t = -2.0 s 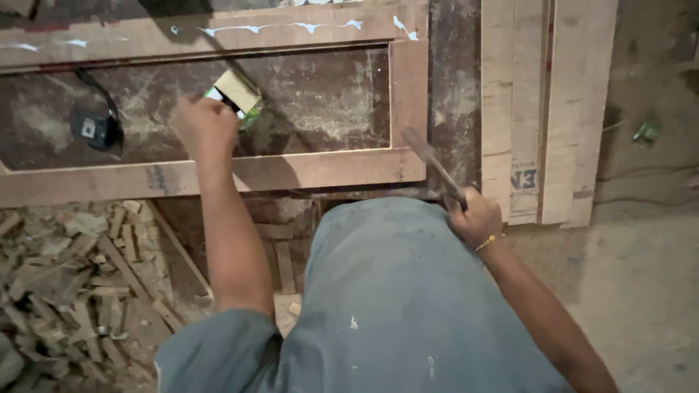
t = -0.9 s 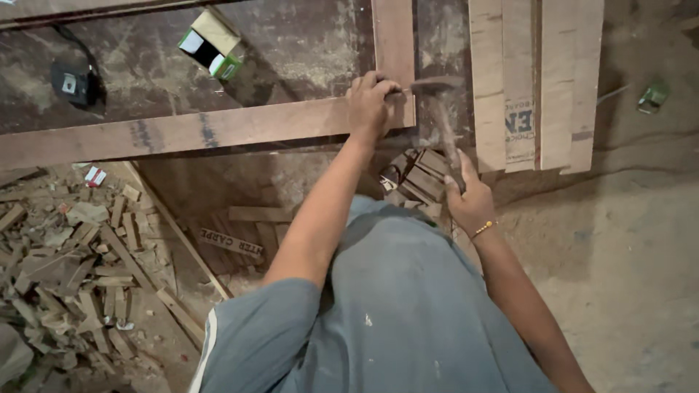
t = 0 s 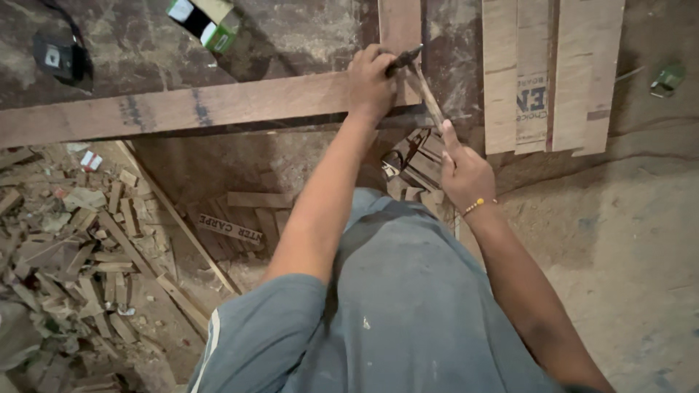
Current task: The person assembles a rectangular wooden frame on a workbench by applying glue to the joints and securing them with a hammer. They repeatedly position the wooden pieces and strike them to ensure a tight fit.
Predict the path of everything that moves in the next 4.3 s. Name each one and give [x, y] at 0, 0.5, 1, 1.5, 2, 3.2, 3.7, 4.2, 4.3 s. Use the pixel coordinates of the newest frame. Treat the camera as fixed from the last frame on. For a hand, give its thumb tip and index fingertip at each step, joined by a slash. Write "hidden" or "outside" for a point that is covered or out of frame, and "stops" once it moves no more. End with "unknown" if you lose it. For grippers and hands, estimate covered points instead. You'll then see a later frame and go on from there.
wooden-handled hammer: [429, 98] [473, 106] [420, 109] [428, 80] [441, 95] [422, 126] [420, 112] stops
long plywood strip: [500, 68] [500, 68] [500, 68] [500, 68] [500, 68] [500, 68] outside outside outside
left hand: [396, 71]/[395, 64] [378, 71]/[377, 38] [379, 67]/[379, 36] [381, 67]/[380, 36] [376, 78]/[382, 33] [139, 59]/[128, 29] [89, 75]/[70, 49] unknown
right hand: [446, 157]/[448, 122] [450, 156]/[458, 125] [442, 152]/[442, 129] [445, 147]/[447, 120] [438, 152]/[455, 118] [466, 125]/[478, 123] [492, 104]/[503, 106] outside outside

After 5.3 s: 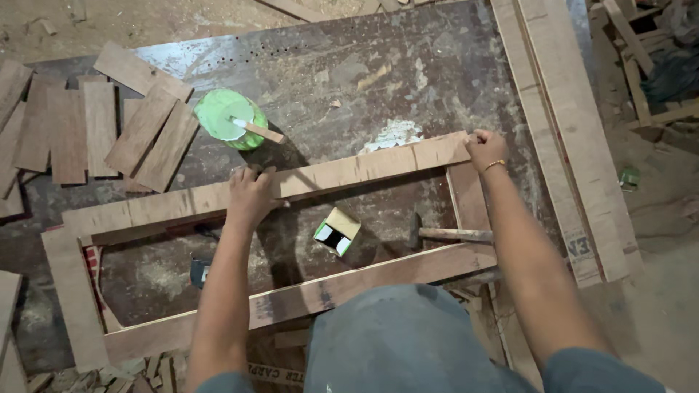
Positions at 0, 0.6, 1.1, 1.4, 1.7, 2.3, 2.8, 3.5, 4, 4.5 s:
wooden-handled hammer: [453, 234] [453, 234] [453, 234] [453, 234] [453, 234] [453, 234] [453, 234] [453, 234] [461, 248] [492, 202]
long plywood strip: [278, 184] [291, 181] [285, 182] [282, 181] [286, 179] [249, 213] [248, 208] [266, 185] [307, 173] [329, 166]
left hand: [285, 205]/[273, 168] [284, 203]/[277, 172] [295, 204]/[284, 181] [326, 240]/[324, 239] [322, 239]/[320, 240] [192, 224]/[182, 221] [180, 205]/[171, 202] [209, 209]/[202, 211] [453, 143]/[456, 136] [458, 145]/[462, 142]
right hand: [467, 142]/[475, 141] [465, 137]/[475, 131] [459, 137]/[469, 137] [459, 136]/[467, 137] [449, 130]/[461, 128] [438, 156]/[458, 148] [422, 165]/[445, 157] [460, 195]/[468, 187] [496, 259]/[505, 254] [534, 218]/[537, 198]

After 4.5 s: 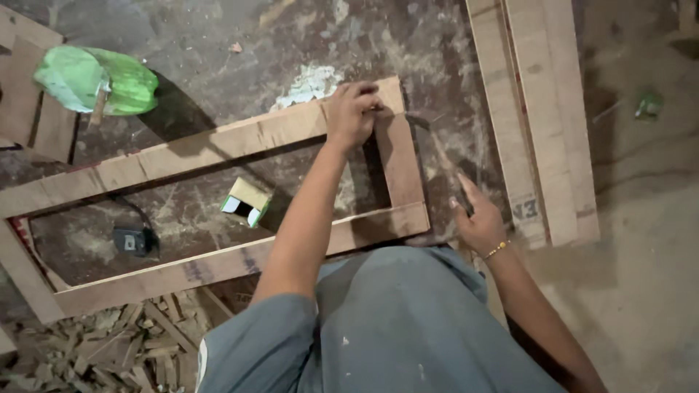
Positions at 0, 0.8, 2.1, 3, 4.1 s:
wooden-handled hammer: [446, 158] [422, 140] [440, 151] [427, 142] [434, 147]
small green cardboard nail box: [246, 202] [246, 202] [246, 202] [246, 202] [290, 193]
left hand: [372, 105]/[377, 102] [377, 113]/[377, 103] [361, 121]/[369, 92] [295, 198]/[284, 188] [254, 190]/[261, 193]
right hand: [454, 199]/[462, 173] [447, 177]/[435, 148] [440, 176]/[437, 156] [432, 179]/[445, 157] [387, 216]/[395, 217]

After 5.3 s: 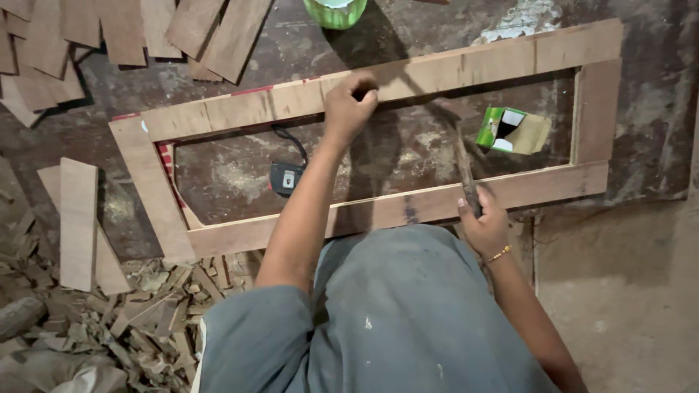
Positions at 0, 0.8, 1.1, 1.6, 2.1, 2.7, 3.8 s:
wooden-handled hammer: [462, 158] [401, 128] [395, 129] [425, 131] [410, 125] [427, 73] [462, 62]
long plywood strip: [377, 84] [388, 85] [385, 85] [392, 83] [390, 86] [382, 97] [376, 115]
left hand: [372, 94]/[371, 76] [360, 101]/[360, 93] [357, 101]/[356, 89] [351, 114]/[347, 86] [350, 109]/[345, 97] [346, 99]/[340, 90] [365, 103]/[334, 75]
right hand: [460, 201]/[468, 187] [424, 172]/[420, 143] [418, 171]/[413, 142] [442, 179]/[446, 149] [433, 169]/[432, 139] [457, 114]/[455, 88] [491, 97]/[486, 93]

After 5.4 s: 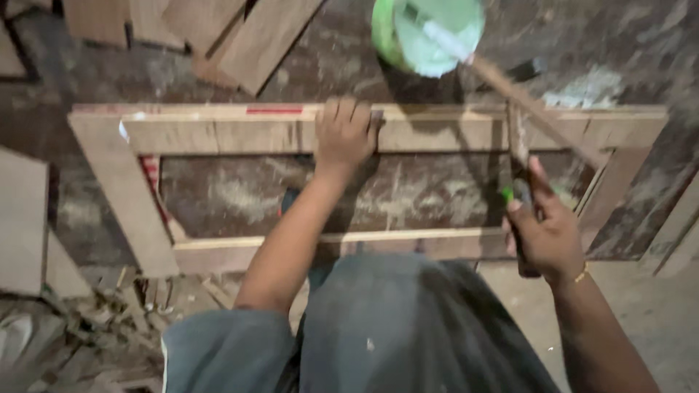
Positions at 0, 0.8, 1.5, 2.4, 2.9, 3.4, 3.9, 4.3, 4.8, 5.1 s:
wooden-handled hammer: [519, 147] [470, 178] [443, 176] [449, 165] [442, 162] [466, 183] [511, 213] [453, 187] [646, 208] [686, 180]
small green cardboard nail box: [509, 196] [509, 196] [509, 196] [509, 196] [509, 196] [509, 196] [509, 196] [509, 196] [509, 196] [568, 186]
long plywood strip: [388, 133] [399, 120] [409, 108] [418, 106] [420, 105] [418, 103] [423, 99] [421, 100] [445, 114] [445, 114]
right hand: [514, 203]/[532, 157] [469, 230]/[485, 209] [465, 227]/[463, 204] [462, 217]/[467, 203] [462, 207]/[459, 186] [463, 213]/[468, 205] [490, 243]/[521, 256] [474, 230]/[475, 213] [604, 248]/[644, 234] [633, 228]/[675, 213]

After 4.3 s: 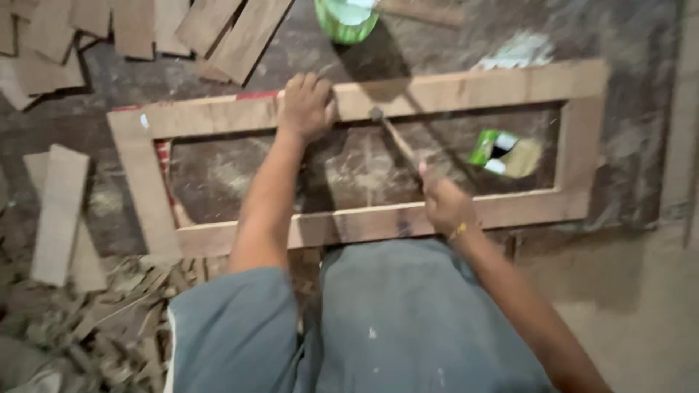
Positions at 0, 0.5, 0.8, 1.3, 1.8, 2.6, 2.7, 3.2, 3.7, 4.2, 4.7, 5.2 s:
wooden-handled hammer: [402, 147] [576, 154] [599, 127] [525, 132] [502, 116] [475, 97] [484, 92] [475, 107] [475, 112] [527, 131] [529, 130] [518, 120]
small green cardboard nail box: [505, 154] [505, 154] [507, 156] [378, 161] [368, 153] [368, 153] [368, 153] [368, 153] [368, 153] [383, 161] stops
long plywood strip: [371, 99] [387, 96] stops
left hand: [333, 100]/[327, 86] [494, 155]/[495, 154] [489, 147]/[484, 149] [374, 157]/[369, 153] [433, 90]/[430, 82] [423, 79]/[418, 71] [421, 79]/[417, 67] [409, 80]/[403, 55] [421, 81]/[407, 55] [384, 166]/[380, 163] [377, 159]/[375, 157] [441, 109]/[444, 98]
right hand: [432, 187]/[422, 163] [562, 200]/[586, 177] [582, 180]/[607, 157] [537, 174]/[544, 148] [522, 159]/[527, 123] [509, 137]/[503, 108] [514, 136]/[516, 108] [505, 139]/[498, 113] [502, 151]/[496, 122] [536, 174]/[546, 145] [534, 173]/[546, 144] [535, 159]/[539, 134]

